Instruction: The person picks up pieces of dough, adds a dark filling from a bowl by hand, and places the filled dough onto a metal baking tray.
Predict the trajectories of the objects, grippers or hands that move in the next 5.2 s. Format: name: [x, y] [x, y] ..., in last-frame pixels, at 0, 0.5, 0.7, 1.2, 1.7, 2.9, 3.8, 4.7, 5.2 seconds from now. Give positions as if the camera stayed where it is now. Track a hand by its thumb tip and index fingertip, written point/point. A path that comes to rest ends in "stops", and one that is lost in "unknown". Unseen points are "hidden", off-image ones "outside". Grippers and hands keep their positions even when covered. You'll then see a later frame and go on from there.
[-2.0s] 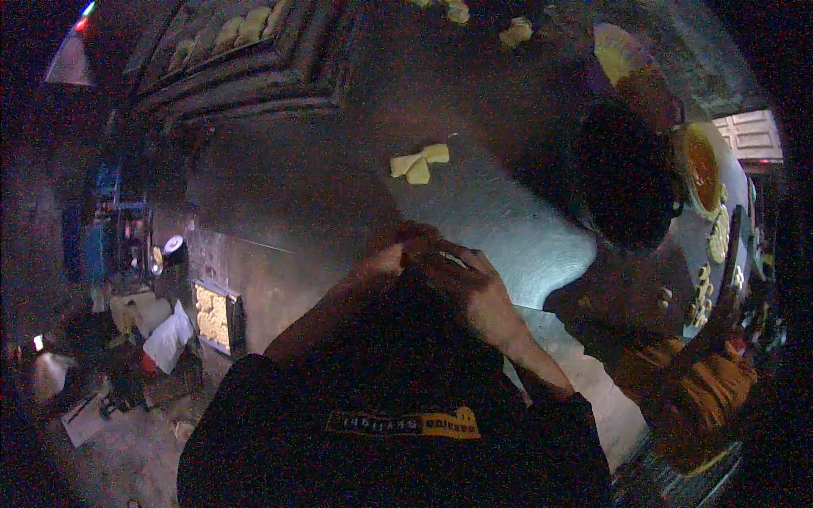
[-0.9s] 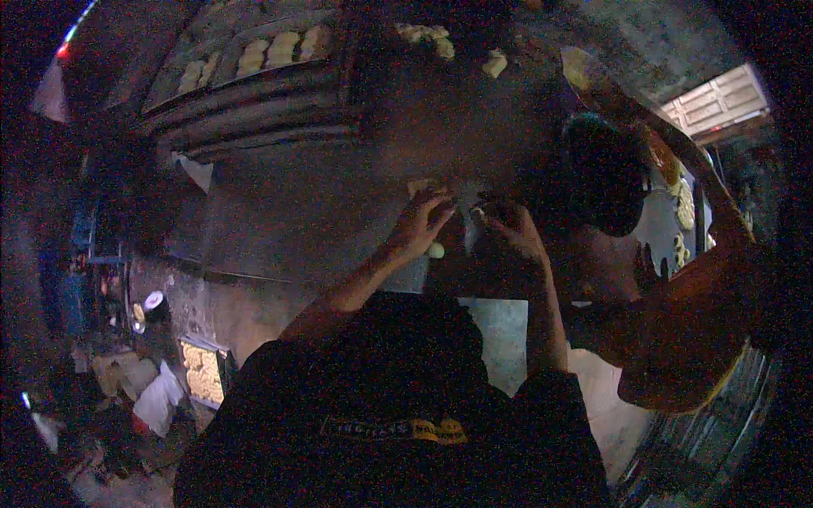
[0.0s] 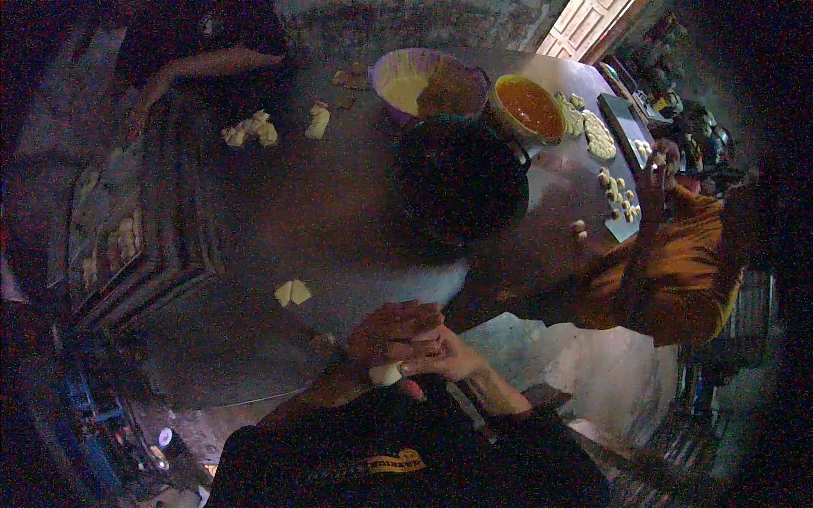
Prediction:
pale dough piece: [387, 373] [523, 79] [508, 81] [438, 161] [266, 380] [287, 418] [336, 347] hidden hidden
pale dough piece: [300, 293] [300, 293] [300, 293] [300, 293] [300, 293] [300, 293] [300, 293] [300, 293] [313, 276]
left hand: [418, 385]/[433, 340] [400, 288]/[334, 241] [363, 302]/[308, 273] [369, 287]/[365, 266] [315, 352]/[312, 339] [318, 383]/[331, 373] [338, 351]/[336, 335] [275, 333]/[278, 317] [317, 308]/[305, 277]
right hand: [404, 364]/[394, 346] [504, 96]/[507, 96] [499, 100]/[504, 99] [478, 114]/[473, 114] [326, 336]/[322, 320] [350, 389]/[331, 377] [375, 353]/[356, 338] [363, 340]/[346, 320] [324, 278]/[320, 261]

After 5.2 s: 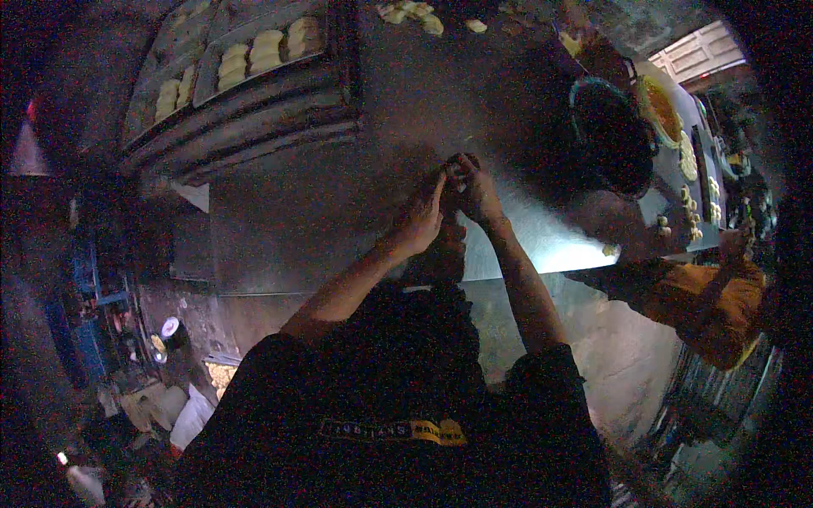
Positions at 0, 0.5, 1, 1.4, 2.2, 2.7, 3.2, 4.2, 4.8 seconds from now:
pale dough piece: [459, 173] [524, 228] [589, 270] [643, 176] [650, 83] [497, 226] [415, 279] [449, 296] [463, 275]
left hand: [438, 208]/[443, 172] [508, 220]/[509, 211] [577, 284]/[592, 264] [613, 249]/[581, 165] [516, 233]/[477, 180] [457, 231]/[464, 218] [412, 286]/[403, 274] [436, 284]/[443, 277] [454, 281]/[455, 261]
right hand: [449, 180]/[449, 162] [515, 236]/[522, 216] [569, 274]/[573, 243] [630, 175]/[617, 165] [647, 77]/[649, 80] [515, 198]/[495, 203] [442, 293]/[427, 269] [466, 301]/[458, 283] [485, 293]/[469, 281]

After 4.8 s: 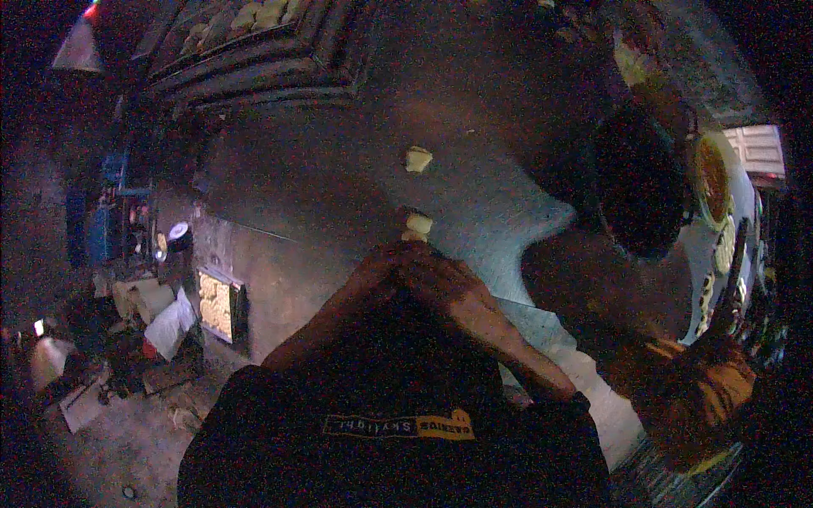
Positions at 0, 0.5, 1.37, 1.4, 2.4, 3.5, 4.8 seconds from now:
pale dough piece: [414, 235] [437, 238] [363, 235] [339, 221] [175, 49] stops
pale dough piece: [419, 222] [441, 218] [366, 217] [338, 200] [181, 40] stops
pale dough piece: [412, 261] [429, 254] [368, 247] [350, 237] [170, 59] stops
pale dough piece: [418, 160] [418, 160] [418, 160] [418, 160] [418, 160] [474, 194] [586, 202]
left hand: [409, 267]/[419, 249] [428, 286]/[425, 271] [345, 203]/[347, 180] [338, 199]/[343, 180] [282, 183]/[299, 168] [461, 199]/[465, 188] [488, 237]/[484, 200]
right hand: [428, 291]/[412, 271] [441, 221]/[438, 203] [379, 258]/[362, 216] [359, 246]/[339, 202] [188, 3]/outside [475, 212]/[482, 184] [586, 200]/[585, 174]

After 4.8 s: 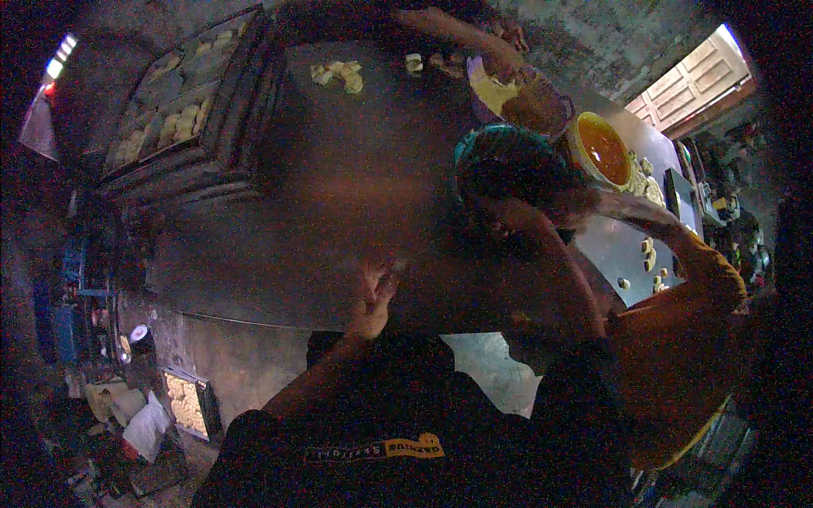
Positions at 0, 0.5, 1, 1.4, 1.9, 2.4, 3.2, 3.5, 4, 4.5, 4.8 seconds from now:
pale dough piece: [490, 225] [429, 242] [330, 271] [293, 259] [303, 283] [358, 275] [326, 264] [316, 260] stops
left hand: [392, 284]/[383, 253] [372, 266]/[370, 249] [320, 263]/[330, 254] [291, 271]/[292, 255] [310, 295]/[313, 270] [347, 266]/[364, 265] [350, 270]/[359, 263] [293, 252]/[296, 232] [224, 281]/[232, 270] [205, 301]/[215, 294] [217, 288]/[228, 279]
right hand: [490, 223]/[483, 200] [495, 222]/[486, 205] [340, 235]/[338, 249] [313, 273]/[299, 242] [325, 293]/[330, 285] [377, 289]/[366, 263] [370, 308]/[358, 287] [353, 282]/[349, 260] [368, 121]/[370, 116] [381, 86]/[384, 83] [388, 98]/[390, 93]

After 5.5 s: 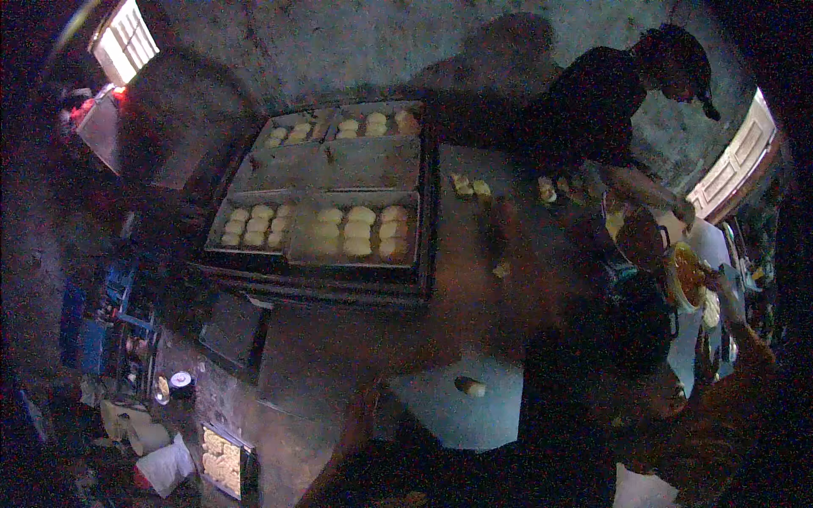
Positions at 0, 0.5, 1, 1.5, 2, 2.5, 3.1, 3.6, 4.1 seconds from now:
pale dough piece: hidden hidden [485, 259] [477, 236] [450, 366] [528, 429] [604, 380] [661, 250] [669, 267]
left hand: [369, 393]/[375, 382] [356, 396]/[365, 386] [412, 378]/[422, 367] [420, 394]/[429, 379] [428, 379]/[435, 367] [533, 448]/[545, 428] [590, 445]/[584, 371] [512, 406]/[498, 380] [516, 396]/[519, 384]
right hand: [489, 205]/[490, 198] [489, 212]/[491, 201] [517, 310]/[518, 294] [475, 249]/[482, 231] [449, 378]/[452, 359] [520, 439]/[535, 421] [616, 379]/[610, 368] [666, 252]/[666, 248] [661, 266]/[660, 258]

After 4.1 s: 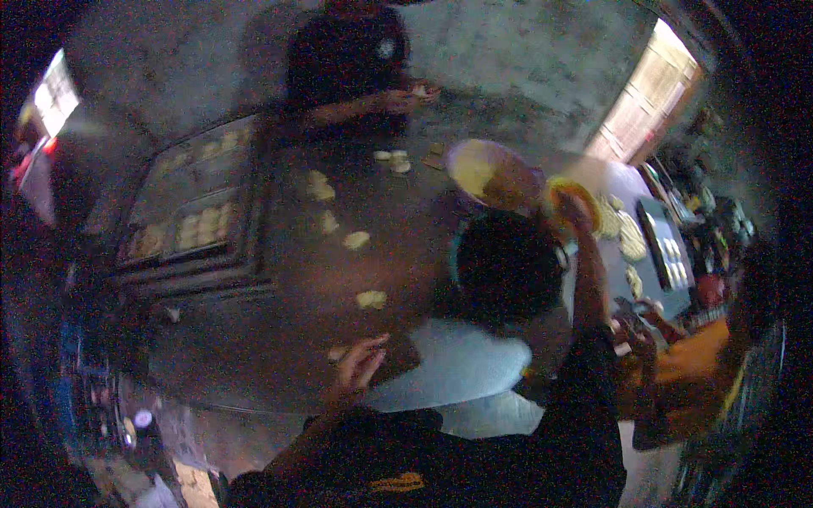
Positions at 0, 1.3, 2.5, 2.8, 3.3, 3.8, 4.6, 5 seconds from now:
pale dough piece: [559, 206] [328, 376] [417, 387] [390, 369] [359, 346] [352, 355] [342, 370] [342, 370]
pale dough piece: [377, 300] [377, 300] [377, 300] [377, 300] [377, 300] [377, 300] [417, 360] [490, 364]
left hand: [381, 354]/[385, 342] [349, 370]/[352, 357] [419, 394]/[418, 376] [368, 369]/[368, 352] [288, 357]/[301, 345] [297, 350]/[309, 340] [406, 344]/[404, 324] [475, 391]/[487, 370]
right hand: [550, 207]/[549, 199] [367, 385]/[355, 370] [429, 388]/[419, 373] [393, 396]/[382, 384] [376, 335]/[376, 319] [370, 350]/[373, 331] [420, 373]/[428, 351] [464, 381]/[482, 365]

